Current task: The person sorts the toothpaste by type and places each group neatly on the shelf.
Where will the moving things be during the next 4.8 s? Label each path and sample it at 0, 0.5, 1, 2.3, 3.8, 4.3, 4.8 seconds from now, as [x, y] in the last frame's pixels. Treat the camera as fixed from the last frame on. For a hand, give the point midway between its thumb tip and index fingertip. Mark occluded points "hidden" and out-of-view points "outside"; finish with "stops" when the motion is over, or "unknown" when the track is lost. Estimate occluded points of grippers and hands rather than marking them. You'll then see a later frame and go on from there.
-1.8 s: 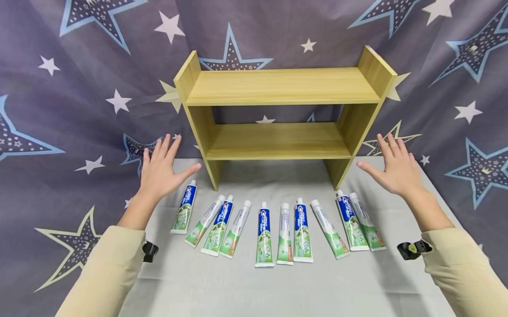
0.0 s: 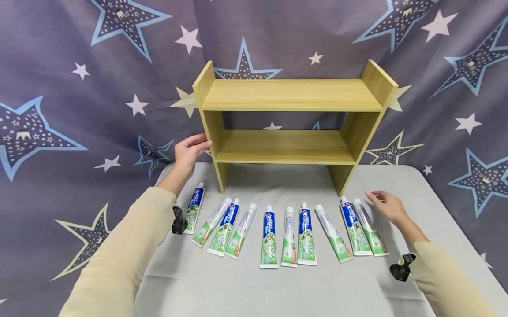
white and green toothpaste tube: [370, 228] [370, 228] [369, 228] [368, 224] [339, 196] [338, 186] [340, 174]
right hand: [364, 192] [362, 206] [360, 218] [356, 216] [330, 186] [332, 177] [333, 166]

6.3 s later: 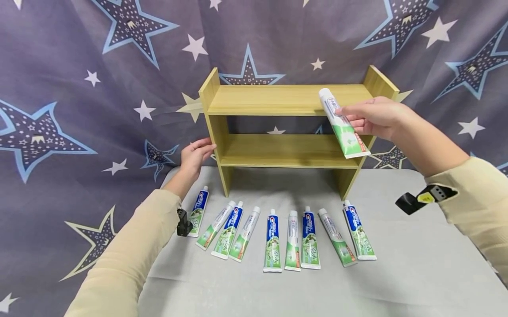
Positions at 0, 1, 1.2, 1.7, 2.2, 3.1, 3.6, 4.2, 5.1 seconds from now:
white and green toothpaste tube: [342, 124] [346, 96] [347, 94] stops
right hand: [331, 116] [346, 85] [349, 84] [344, 89] [349, 88] [359, 147] [356, 185] [351, 209] [349, 220]

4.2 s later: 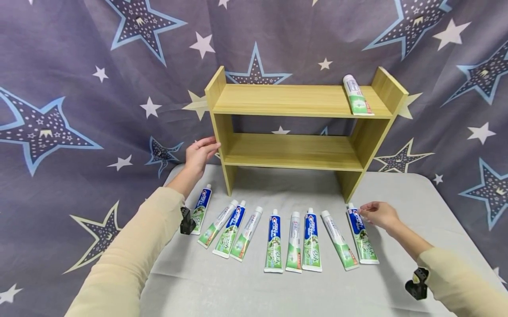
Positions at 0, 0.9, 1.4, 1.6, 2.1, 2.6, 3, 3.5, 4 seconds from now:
blue and green toothpaste tube: [362, 235] [361, 234] [357, 234] [358, 234] [358, 234] [359, 231] [355, 228] [346, 220] [340, 210]
right hand: [355, 211] [353, 222] [349, 222] [349, 222] [350, 221] [349, 218] [344, 216] [333, 207] [328, 194]

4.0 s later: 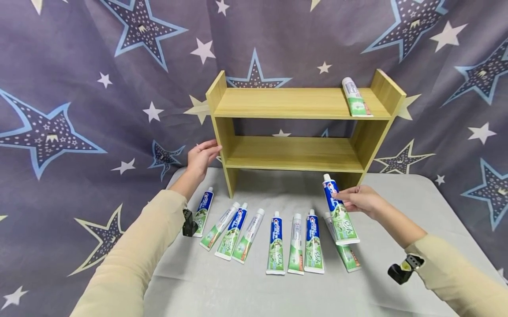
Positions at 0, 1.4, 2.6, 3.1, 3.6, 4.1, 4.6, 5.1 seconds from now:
blue and green toothpaste tube: [340, 211] [334, 170] [331, 154] [336, 153] stops
right hand: [329, 196] [328, 158] [329, 146] [332, 146] [332, 154] [334, 184] [330, 210] [328, 223]

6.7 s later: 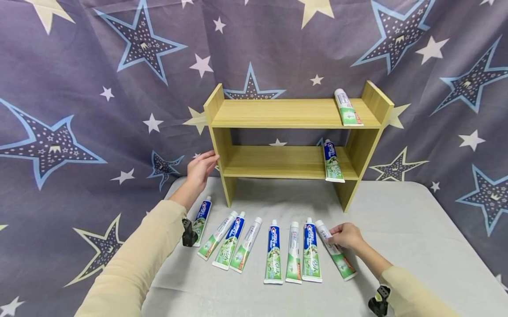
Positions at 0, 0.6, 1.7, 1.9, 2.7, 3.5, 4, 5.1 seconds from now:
white and green toothpaste tube: [335, 250] [332, 235] [337, 211] [339, 208] [337, 185] [330, 146] [324, 117] [320, 108]
right hand: [322, 238] [322, 224] [323, 200] [324, 196] [325, 169] [316, 130] [315, 103] [315, 98]

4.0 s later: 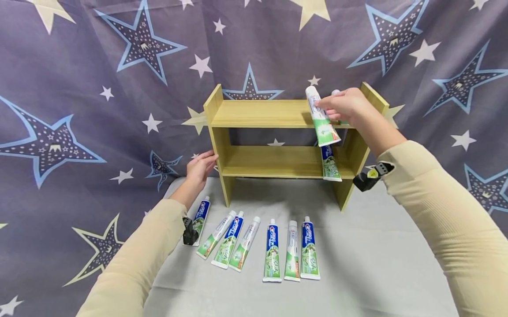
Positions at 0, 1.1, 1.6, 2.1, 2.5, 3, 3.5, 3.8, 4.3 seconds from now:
right hand: [313, 103] [312, 99] [312, 99] [316, 95] [323, 109] [323, 157] [316, 199] [313, 220] [309, 238]

